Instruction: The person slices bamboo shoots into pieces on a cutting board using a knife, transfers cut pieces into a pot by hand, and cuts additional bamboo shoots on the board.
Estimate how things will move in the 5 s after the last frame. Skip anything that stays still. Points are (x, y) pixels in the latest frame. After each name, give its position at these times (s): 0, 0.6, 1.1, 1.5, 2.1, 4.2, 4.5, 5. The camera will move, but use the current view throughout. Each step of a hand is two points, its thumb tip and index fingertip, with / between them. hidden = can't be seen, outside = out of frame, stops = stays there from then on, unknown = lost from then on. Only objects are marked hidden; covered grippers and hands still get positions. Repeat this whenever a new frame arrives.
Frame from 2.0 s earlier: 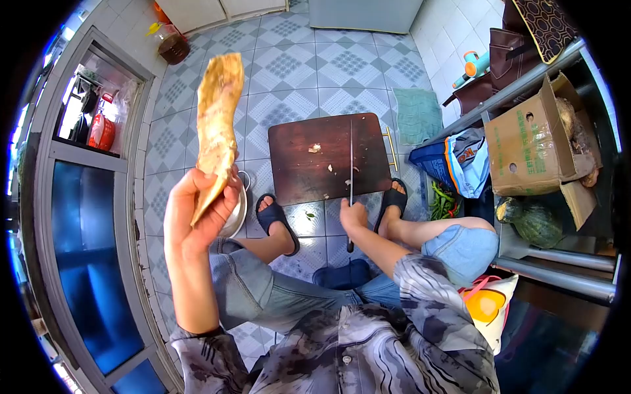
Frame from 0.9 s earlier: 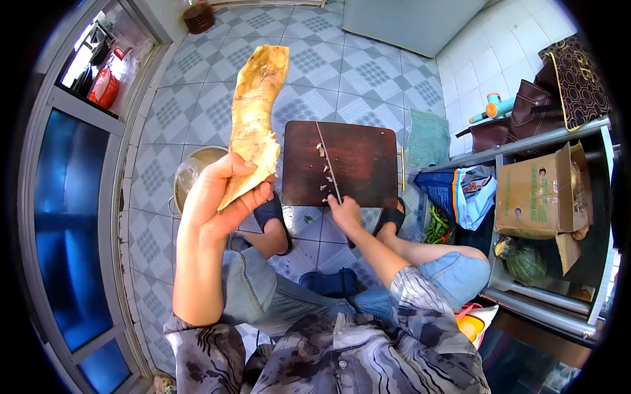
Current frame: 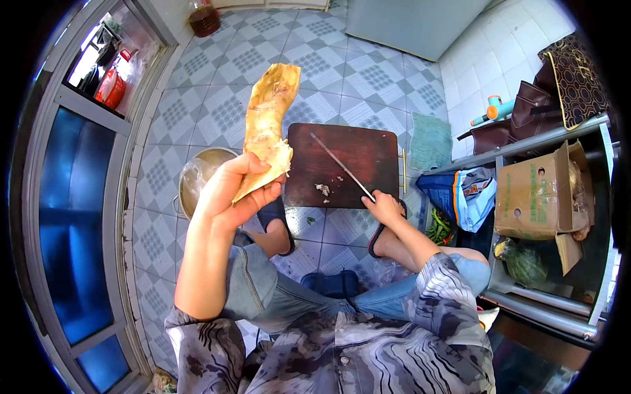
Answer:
long kitchen knife: (353, 177) (401, 173) (455, 143) (499, 162) (501, 165) hidden (491, 175) (493, 175)
long yellow bamboo shoot: (266, 130) (312, 149) (332, 160) stops
left hand: (262, 165)/(278, 152) (326, 175)/(330, 170) (367, 167)/(371, 167) (339, 178)/(364, 181) (381, 164)/(377, 153) (328, 198)/(324, 194) (333, 180)/(325, 178) (337, 183)/(333, 188)
right hand: (363, 200)/(374, 203) (400, 187)/(407, 201) (458, 189)/(453, 201) (492, 192)/(481, 207) (489, 207)/(481, 213) unknown

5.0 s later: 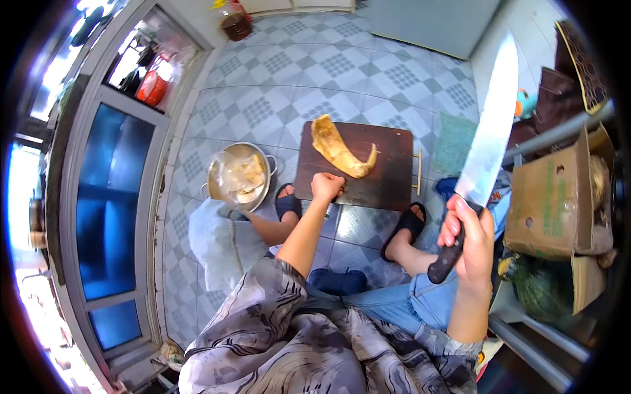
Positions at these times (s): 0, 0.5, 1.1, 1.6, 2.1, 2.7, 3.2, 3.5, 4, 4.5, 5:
long kitchen knife: (483, 167) (458, 164) (439, 144) (427, 148) (430, 150) (444, 162) (411, 157) (395, 162) (378, 147) (383, 144) (379, 138)
long yellow bamboo shoot: (340, 156) (340, 156) (340, 156) (340, 156) (338, 152) (364, 168) (352, 167) (351, 171) (346, 165) (349, 162) (351, 167)
small bamboo scraps: (338, 185) (149, 178) hidden hidden hidden hidden hidden hidden hidden hidden hidden
left hand: (344, 180)/(340, 185) (156, 178)/(158, 174) (217, 196)/(218, 198) (200, 155)/(200, 149) (347, 166)/(356, 154) (370, 181)/(376, 170) (368, 167)/(369, 166) (365, 170)/(357, 158) (366, 159)/(367, 141) (370, 155)/(369, 140) (377, 158)/(371, 149)
right hand: (461, 198)/(452, 204) (445, 190)/(442, 198) (429, 167)/(426, 176) (414, 169)/(413, 179) (415, 184)/(413, 193) (427, 183)/(426, 192) (410, 180)/(415, 192) (397, 173)/(406, 185) (381, 164)/(396, 178) (384, 161)/(398, 178) (383, 153)/(397, 169)

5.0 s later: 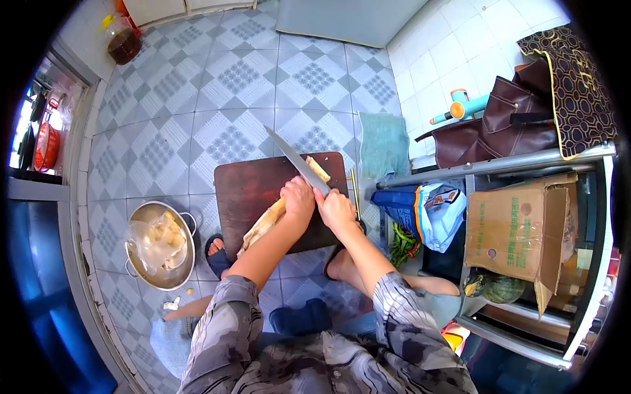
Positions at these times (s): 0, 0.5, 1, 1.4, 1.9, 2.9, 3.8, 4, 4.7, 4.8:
long kitchen knife: (307, 170) (309, 173) (317, 181) (329, 193) (330, 193) (332, 194) (323, 195) (321, 194) (330, 201) (312, 182)
left hand: (306, 191)/(297, 181) (304, 191)/(298, 185) (307, 195)/(303, 181) (305, 195)/(301, 172) (308, 197)/(304, 173) (306, 206)/(302, 175) (306, 197)/(297, 179) stops
right hand: (316, 190)/(333, 201) (319, 194)/(337, 204) (327, 199)/(342, 208) (340, 215)/(354, 225) (340, 213)/(354, 224) (343, 213)/(356, 224) (335, 215)/(348, 226) (334, 214)/(348, 225) (339, 220)/(353, 229) (326, 203)/(342, 214)

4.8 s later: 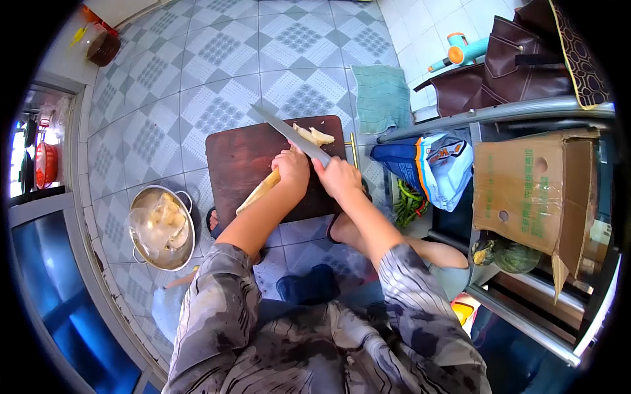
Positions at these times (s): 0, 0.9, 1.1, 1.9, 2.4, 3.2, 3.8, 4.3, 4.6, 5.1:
long kitchen knife: (300, 142) (319, 161) (290, 136) (323, 163) (319, 158) (295, 153) (295, 150) (300, 154) (311, 163) (303, 156)
long yellow bamboo shoot: (271, 179) (271, 181) (270, 184) (272, 182) (271, 185) (267, 196) (267, 189) (266, 187) (268, 183) (268, 183)
left hand: (294, 158)/(286, 140) (296, 167)/(288, 144) (293, 169)/(286, 147) (295, 173)/(285, 144) (295, 171)/(287, 146) (295, 169)/(284, 158) (291, 168)/(284, 149) (291, 170)/(283, 147) (288, 177)/(279, 147) (290, 172)/(282, 145)
right hand: (316, 162)/(336, 173) (331, 184)/(349, 191) (303, 154)/(322, 166) (338, 184)/(355, 191) (333, 178)/(353, 185) (308, 174)/(329, 184) (312, 169)/(332, 179) (314, 173)/(333, 183) (325, 184)/(342, 195) (318, 176)/(334, 186)

